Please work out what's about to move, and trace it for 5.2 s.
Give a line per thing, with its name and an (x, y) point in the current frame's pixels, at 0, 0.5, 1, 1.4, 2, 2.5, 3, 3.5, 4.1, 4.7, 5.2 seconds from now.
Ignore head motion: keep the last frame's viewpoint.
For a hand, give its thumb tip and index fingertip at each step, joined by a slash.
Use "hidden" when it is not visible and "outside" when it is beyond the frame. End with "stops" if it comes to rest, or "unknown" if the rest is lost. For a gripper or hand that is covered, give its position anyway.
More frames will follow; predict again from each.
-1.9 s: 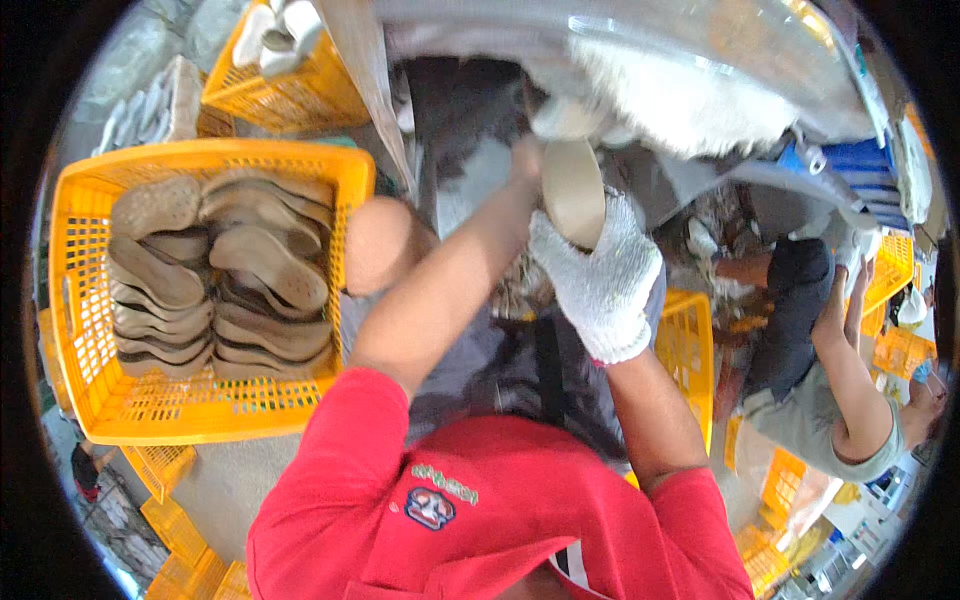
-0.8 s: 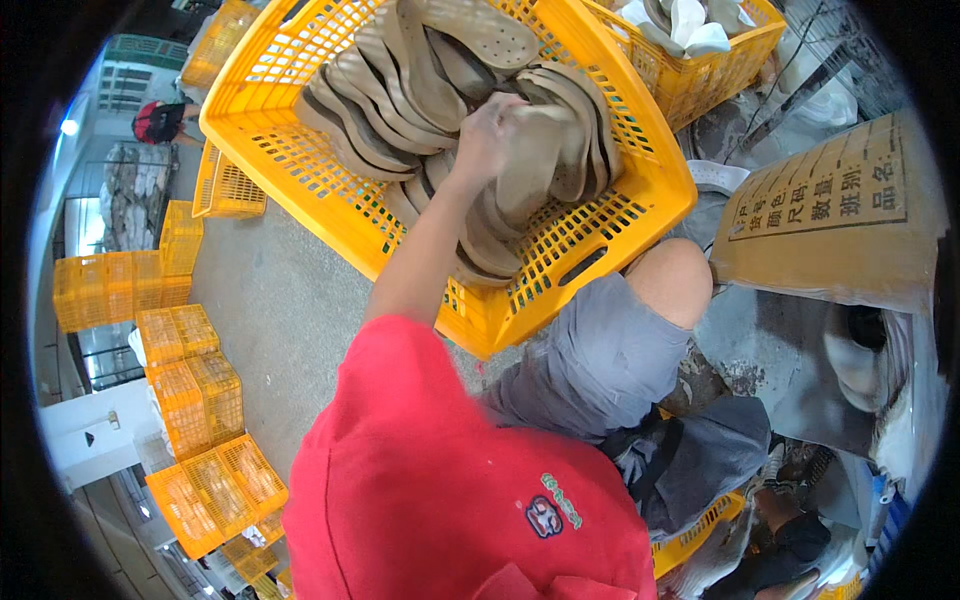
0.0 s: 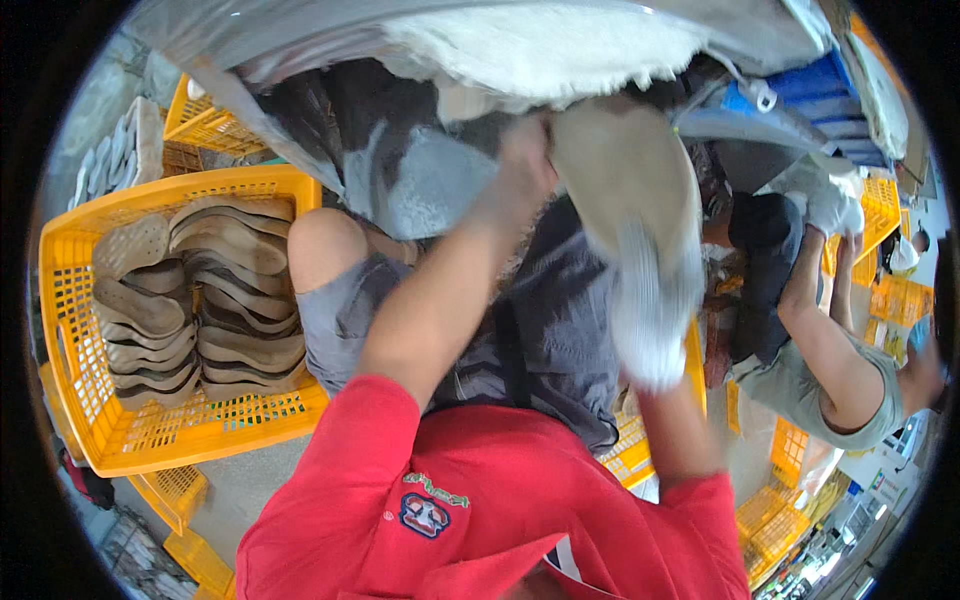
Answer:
tan shoe sole: (627, 187) (617, 169) (592, 177) (516, 204) (530, 234) (528, 199) (539, 202) hidden hidden hidden hidden
tan shoe sole: (228, 240) (228, 240) (228, 240) (228, 240) (228, 240) (228, 240) (228, 240) (234, 234) (533, 251) (517, 145) (581, 112)
left hand: (540, 104)/(562, 105) (579, 116)/(572, 129) (559, 125)/(561, 141) (459, 110)/(505, 125) (474, 121)/(518, 128) (470, 113)/(518, 125) (487, 112)/(520, 118) (217, 204)/(224, 226) (559, 360)/(560, 298) (502, 130)/(480, 122) (531, 104)/(520, 120)
right hand: (629, 214)/(639, 187) (586, 190)/(629, 135) (582, 163)/(610, 119) (511, 259)/(515, 215) (472, 192)/(474, 177) (458, 254)/(492, 211) (521, 193)/(512, 174) (647, 316)/(663, 285) (650, 316)/(648, 284) (588, 117)/(597, 117) (602, 136)/(617, 110)

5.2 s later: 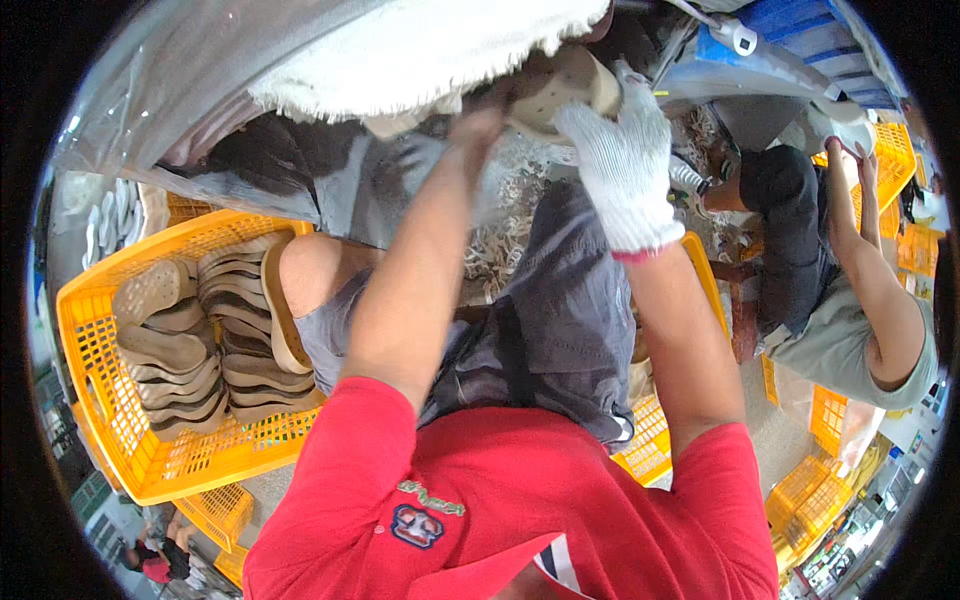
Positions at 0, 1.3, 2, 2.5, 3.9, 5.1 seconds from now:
tan shoe sole: (558, 93) (487, 183) (469, 147) (525, 210) hidden hidden
tan shoe sole: (281, 307) (281, 307) (281, 307) (281, 307) (473, 353) (575, 187)
tan shoe sole: hidden hidden hidden hidden (273, 323) (248, 320)
left hand: (506, 93)/(500, 111) (429, 127)/(495, 124) (418, 120)/(466, 105) (446, 127)/(478, 141) (246, 353)/(270, 344) (553, 128)/(551, 134)
right hand: (574, 117)/(587, 85) (430, 194)/(427, 170) (422, 183)/(449, 150) (554, 269)/(561, 224) (523, 366)/(511, 299) (555, 174)/(569, 125)

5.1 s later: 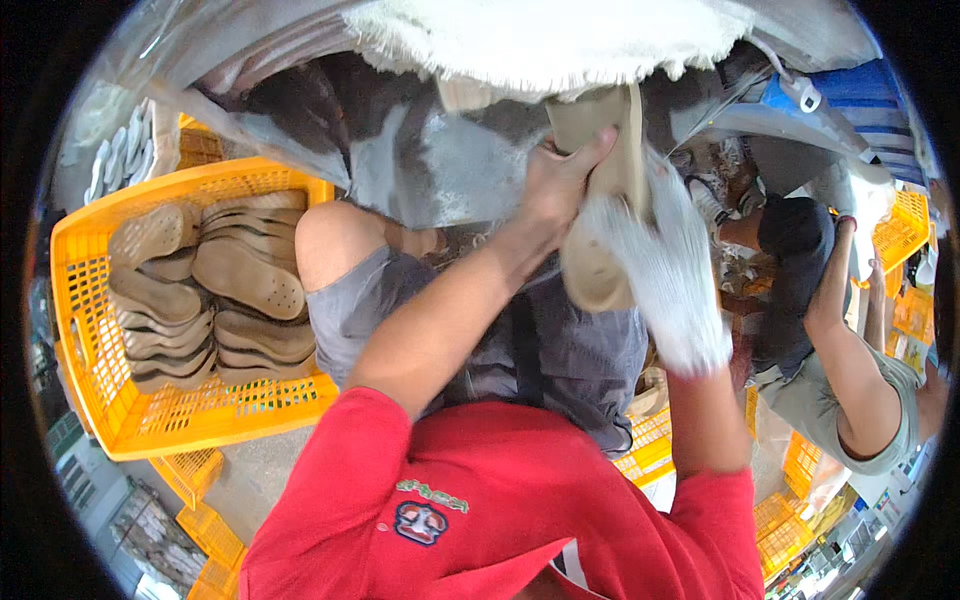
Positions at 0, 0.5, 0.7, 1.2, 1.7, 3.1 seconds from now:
tan shoe sole: (603, 195) (562, 214) (644, 156) (569, 179) (571, 216) hidden
left hand: (607, 136)/(599, 141) (577, 143)/(561, 152) (599, 113)/(593, 126) (480, 105)/(540, 117) (483, 86)/(546, 103) (220, 309)/(197, 283)
right hand: (608, 184)/(628, 137) (606, 124)/(615, 91) (625, 234)/(627, 170) (523, 227)/(527, 186) (488, 212)/(497, 168) (662, 323)/(683, 281)

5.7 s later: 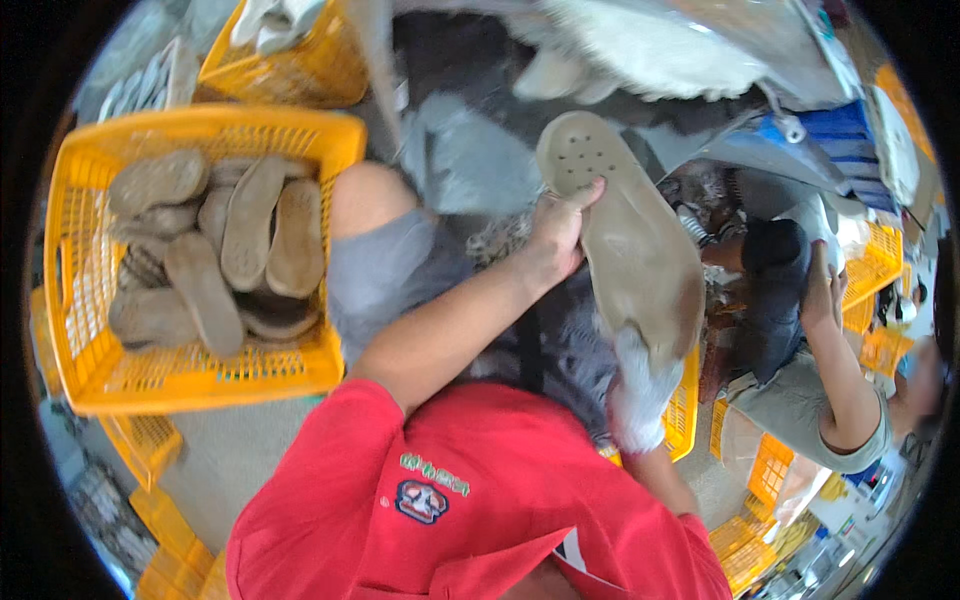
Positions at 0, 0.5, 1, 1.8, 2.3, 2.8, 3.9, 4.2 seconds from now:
tan shoe sole: (630, 240) (575, 145) (629, 121) (541, 136) (557, 197) (554, 176) (541, 197) (551, 213)
left hand: (597, 182)/(599, 177) (545, 147)/(508, 132) (574, 110)/(542, 109) (505, 93)/(555, 112) (511, 108)/(560, 130) (526, 100)/(571, 121) (540, 112)/(559, 129) (527, 152)/(539, 150)
right hand: (638, 347)/(646, 319) (619, 133)/(621, 116) (642, 127)/(654, 111) (547, 199)/(555, 184) (520, 176)/(531, 151) (521, 242)/(558, 195) (538, 261)/(549, 190) (573, 267)/(598, 240)

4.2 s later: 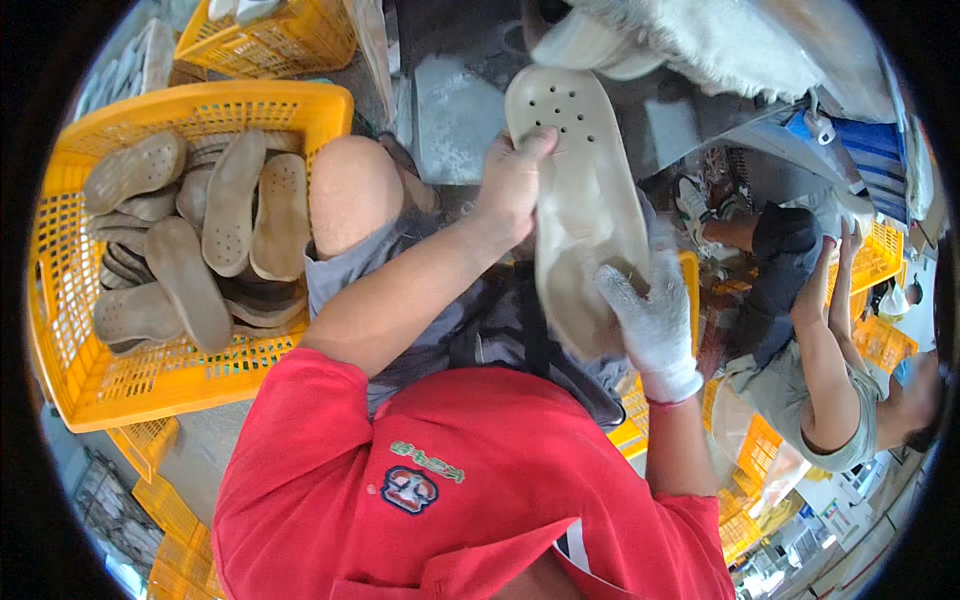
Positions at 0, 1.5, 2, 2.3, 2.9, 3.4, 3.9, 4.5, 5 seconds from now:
tan shoe sole: (187, 283) (658, 232) (584, 186) (670, 111) (629, 142) (563, 166) (557, 173) (561, 196) (609, 204)
left hand: (546, 129)/(558, 126) (647, 146)/(643, 144) (612, 149)/(584, 141) (631, 77)/(630, 86) (629, 95)/(628, 119) (549, 81)/(575, 99) (532, 55)/(582, 89) (524, 69)/(573, 87) (457, 136)/(449, 102)
right hand: (596, 264)/(622, 233) (654, 328)/(694, 294) (648, 136)/(659, 118) (688, 147)/(722, 122) (639, 230)/(638, 185) (568, 177)/(580, 159) (531, 175)/(547, 117) (540, 124)/(561, 105) (658, 306)/(669, 270)

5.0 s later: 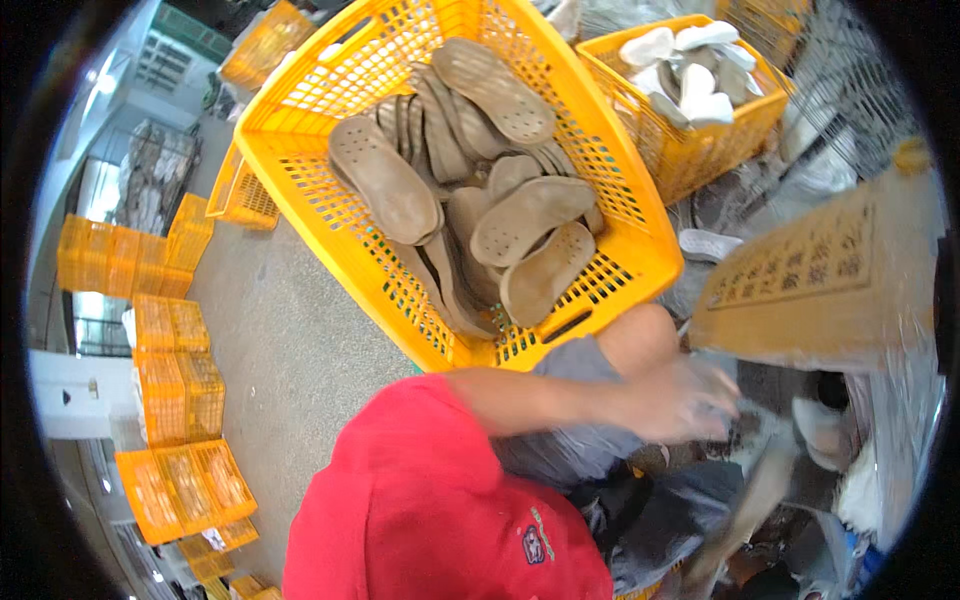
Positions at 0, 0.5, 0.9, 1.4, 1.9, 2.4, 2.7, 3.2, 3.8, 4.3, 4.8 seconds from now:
tan shoe sole: (494, 90) (506, 126) (716, 526) (794, 453) (797, 516) (778, 501) (747, 475) (785, 431) (732, 482) (747, 452) hidden
left hand: (715, 380)/(729, 354) (489, 132)/(491, 113) (702, 474)/(700, 451) (781, 399)/(779, 372) (813, 442)/(803, 434) (801, 449)/(786, 443) (781, 398)/(778, 434) (782, 378)/(789, 389) (774, 379)/(770, 409) (761, 372)/(774, 410) (538, 219)/(528, 204)
right hand: (684, 567)/(709, 552) (675, 520)/(713, 502) (685, 569)/(708, 562) (803, 485)/(810, 476) (781, 517)/(814, 518) (756, 516)/(791, 497) (704, 517)/(733, 497) (758, 442)/(775, 438) (690, 490)/(734, 475) (722, 464)/(743, 452) (697, 548)/(717, 535)

